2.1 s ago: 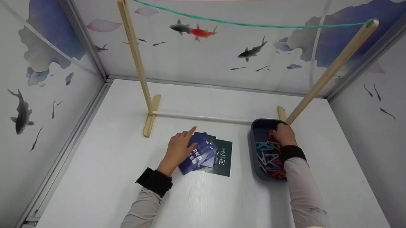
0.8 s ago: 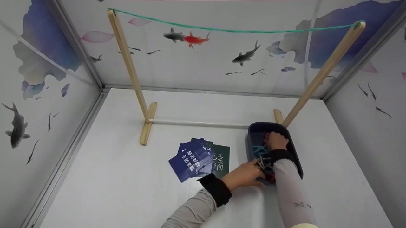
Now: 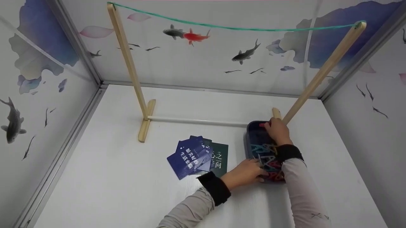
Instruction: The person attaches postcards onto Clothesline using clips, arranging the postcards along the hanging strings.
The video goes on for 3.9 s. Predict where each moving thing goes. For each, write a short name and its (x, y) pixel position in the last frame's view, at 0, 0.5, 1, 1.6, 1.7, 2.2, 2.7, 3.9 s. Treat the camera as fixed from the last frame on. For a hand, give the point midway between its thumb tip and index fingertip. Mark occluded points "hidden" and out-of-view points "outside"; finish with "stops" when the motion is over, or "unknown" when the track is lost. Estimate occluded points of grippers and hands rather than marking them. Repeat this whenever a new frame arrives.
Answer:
blue postcard with two lines of white text (愿美好的生活来临): (185, 161) (185, 161) (186, 162) (184, 157) (183, 157) (177, 159) (158, 132) (116, 43)
red clothes clip: (263, 125) (249, 117) (228, 121) (212, 129) (210, 130) (204, 133) (194, 117) (135, 4)
left hand: (267, 178) (232, 154) (193, 150) (186, 155) (184, 156) (179, 154) (163, 129) (128, 52)
right hand: (270, 126) (250, 114) (228, 118) (213, 129) (211, 130) (205, 133) (193, 113) outside

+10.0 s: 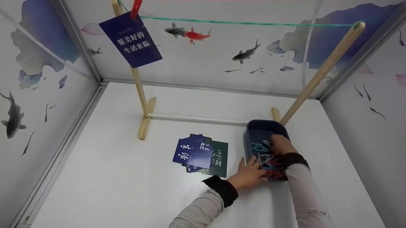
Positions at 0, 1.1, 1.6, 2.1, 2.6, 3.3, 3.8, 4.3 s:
blue postcard with large white characters (万丈光芒 生活): (193, 153) (193, 153) (197, 155) (195, 155) (188, 153) (179, 108) (168, 76) (163, 58)
gray clothes clip: hidden (255, 122) (226, 124) (215, 129) (212, 130) (208, 101) (196, 65) (189, 37)
left hand: (269, 176) (214, 150) (200, 150) (198, 152) (190, 145) (179, 108) (171, 79) (167, 64)
right hand: (274, 147) (257, 122) (231, 123) (219, 127) (215, 128) (210, 100) (200, 61) (193, 31)

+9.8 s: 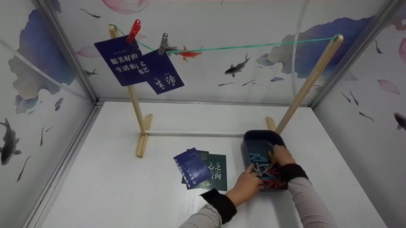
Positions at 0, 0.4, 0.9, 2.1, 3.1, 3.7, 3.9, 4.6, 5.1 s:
blue postcard with small text along its edge: (193, 168) (193, 168) (193, 168) (193, 168) (195, 167) (190, 163) (191, 156) (195, 141) (203, 147)
yellow clothes clip: (271, 157) hidden hidden (270, 134) (234, 118) (235, 117) (234, 116) (231, 117) (231, 117)
left hand: (264, 185) (265, 186) (265, 186) (258, 172) (196, 163) (188, 163) (188, 158) (192, 143) (202, 145)
right hand: (275, 155) (273, 156) (270, 154) (269, 136) (234, 119) (234, 118) (233, 118) (231, 115) (230, 114)

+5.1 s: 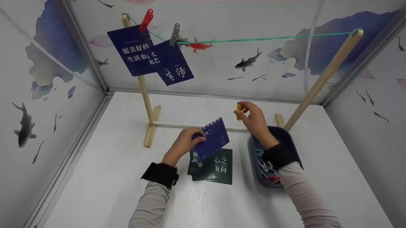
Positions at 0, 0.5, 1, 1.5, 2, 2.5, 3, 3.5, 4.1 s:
blue postcard with small text along its edge: (210, 139) (213, 136) (211, 131) (206, 100) (203, 75) (202, 70) (202, 70) (203, 69) hidden
yellow clothes clip: (239, 111) (239, 110) (235, 103) (227, 71) (217, 40) (210, 35) (207, 37) (208, 38) hidden
left hand: (209, 138) (208, 129) (208, 120) (197, 92) (193, 68) (192, 62) stops
right hand: (239, 109) (239, 107) (236, 99) (228, 69) (219, 35) (213, 26) (211, 29) (212, 30) unknown

